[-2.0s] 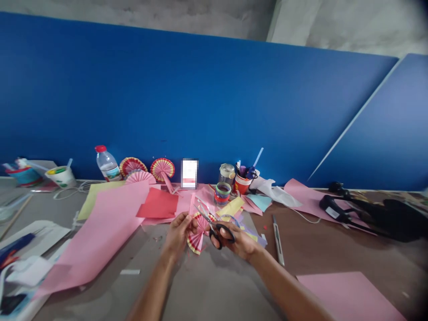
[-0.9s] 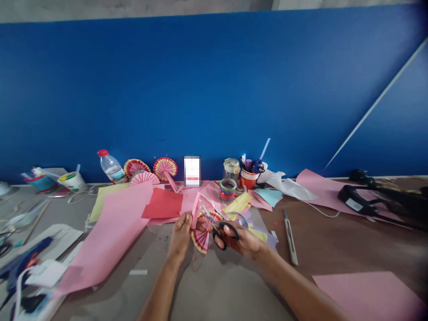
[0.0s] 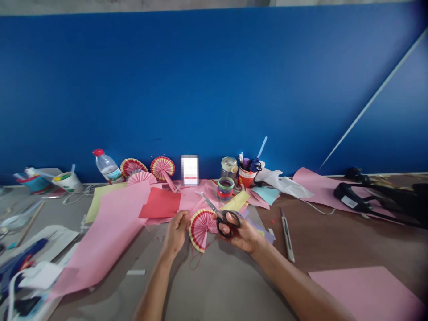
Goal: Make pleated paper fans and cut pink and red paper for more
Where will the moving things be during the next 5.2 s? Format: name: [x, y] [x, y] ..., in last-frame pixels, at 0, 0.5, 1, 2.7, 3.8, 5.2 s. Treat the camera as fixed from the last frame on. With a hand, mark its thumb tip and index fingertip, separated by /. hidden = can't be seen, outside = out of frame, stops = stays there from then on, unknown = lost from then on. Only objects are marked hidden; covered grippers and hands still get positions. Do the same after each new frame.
black-handled scissors: [221, 217] [221, 211] [232, 222] [243, 217] [243, 217] [236, 220]
pink pleated fan with red and yellow rim: [202, 227] [202, 227] [202, 227] [202, 227] [195, 215] [195, 213]
narrow pink paper strip: [195, 209] [188, 204] [192, 205] [222, 233] [213, 244] [201, 252]
narrow pink paper strip: hidden hidden [195, 202] hidden hidden [215, 240]
left hand: [192, 214]/[191, 222] [185, 211]/[186, 221] [194, 216]/[194, 217] [189, 224]/[185, 229] [181, 219]/[175, 214] [194, 224]/[196, 223]
right hand: [228, 216]/[215, 219] [222, 217]/[220, 212] [236, 226]/[235, 206] [221, 221]/[225, 220] [210, 238]/[208, 229] [236, 232]/[240, 229]

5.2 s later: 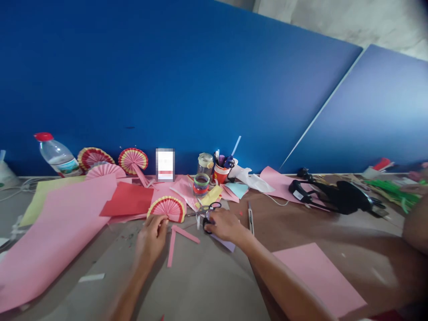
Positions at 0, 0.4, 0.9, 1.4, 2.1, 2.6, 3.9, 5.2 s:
black-handled scissors: [207, 214] [207, 212] [234, 197] [225, 201] stops
thin roll of tape: [203, 217] [203, 217] [203, 217] [204, 217] [186, 220] [185, 215] [187, 214] [212, 190]
left hand: [165, 221]/[168, 219] [165, 221]/[169, 220] [165, 221]/[170, 220] [166, 222]/[171, 221] [167, 221]/[172, 221] [175, 226]/[180, 214] [168, 224]/[170, 227] unknown
right hand: [208, 225]/[211, 223] [214, 220]/[216, 223] [239, 200]/[242, 207] [209, 226]/[206, 227] [192, 221]/[189, 217] [183, 223]/[186, 227] [185, 224]/[188, 227] [215, 199]/[212, 200]

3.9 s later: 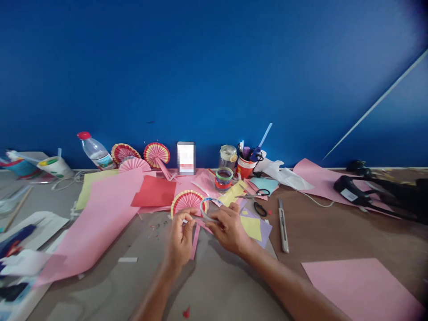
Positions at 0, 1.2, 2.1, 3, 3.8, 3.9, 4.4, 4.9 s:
thin roll of tape: [210, 210] [236, 186] [202, 213] [200, 212] stops
right hand: [208, 220]/[211, 223] [240, 195]/[236, 196] [213, 215]/[210, 220] [214, 221]/[212, 226] [214, 221]/[214, 227] [214, 222]/[213, 227] [215, 222]/[215, 228] [206, 224]/[203, 224]

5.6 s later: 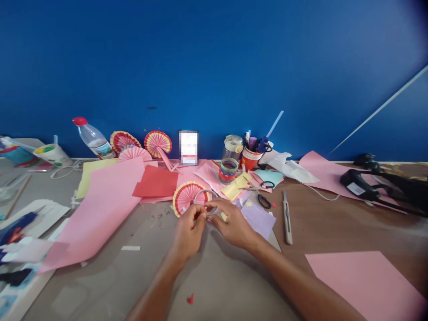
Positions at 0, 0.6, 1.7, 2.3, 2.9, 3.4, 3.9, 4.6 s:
narrow pink paper strip: [198, 238] [198, 238] [198, 238] [198, 238] [198, 238] [198, 238] [201, 224] [202, 219]
left hand: [205, 213]/[205, 218] [205, 214]/[206, 219] [208, 213]/[205, 217] [208, 214]/[206, 219] [212, 214]/[209, 222] [197, 216]/[198, 220] [200, 225]/[196, 223] [202, 208]/[197, 203]
right hand: [211, 216]/[204, 211] [213, 215]/[212, 219] [211, 217]/[212, 218] [209, 217]/[211, 218] [218, 223]/[214, 221] [228, 213]/[224, 210] [225, 206]/[221, 199] [219, 209]/[217, 206]

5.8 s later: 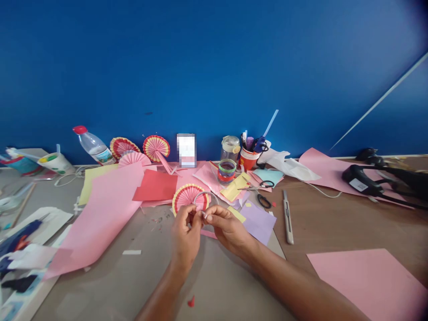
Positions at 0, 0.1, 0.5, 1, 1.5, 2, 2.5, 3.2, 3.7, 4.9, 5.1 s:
left hand: [199, 212]/[199, 211] [199, 213]/[200, 211] [200, 214]/[205, 211] [200, 216]/[207, 212] [201, 217]/[207, 210] [200, 216]/[206, 212] [201, 217]/[208, 213] [204, 217]/[207, 215] [204, 217]/[206, 219] [197, 211]/[199, 218] [197, 212]/[200, 219]
right hand: [207, 219]/[209, 219] [207, 218]/[208, 218] [208, 217]/[210, 216] [208, 216]/[210, 216] [208, 215]/[209, 216] [207, 216]/[208, 218] [208, 216]/[208, 218] [207, 218]/[207, 218] [206, 220]/[206, 221] [204, 218]/[206, 203] [205, 218]/[206, 205]

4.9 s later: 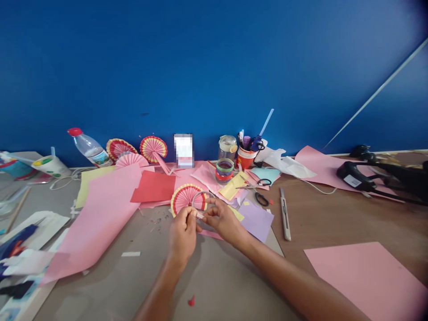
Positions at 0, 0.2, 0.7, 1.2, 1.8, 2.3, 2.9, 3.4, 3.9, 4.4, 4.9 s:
narrow pink paper strip: [199, 215] [200, 215] [198, 215] [197, 215] [197, 216] [202, 218] [204, 219] [187, 206] [201, 222] [216, 226] [199, 228]
left hand: [195, 211]/[198, 217] [196, 212]/[198, 218] [191, 209]/[193, 216] [189, 208]/[190, 216] [187, 208]/[188, 214] [198, 214]/[202, 216] [199, 214]/[201, 216] [169, 202]/[172, 207] [195, 212]/[195, 219] [172, 209]/[168, 207] [189, 205]/[184, 204]
right hand: [203, 218]/[205, 203] [204, 217]/[205, 205] [205, 221]/[204, 213] [205, 221]/[205, 217] [209, 221]/[208, 222] [201, 221]/[205, 221] [206, 217]/[210, 222] [240, 195]/[244, 199] [206, 225]/[204, 221] [209, 214]/[211, 219] [196, 226]/[191, 224]

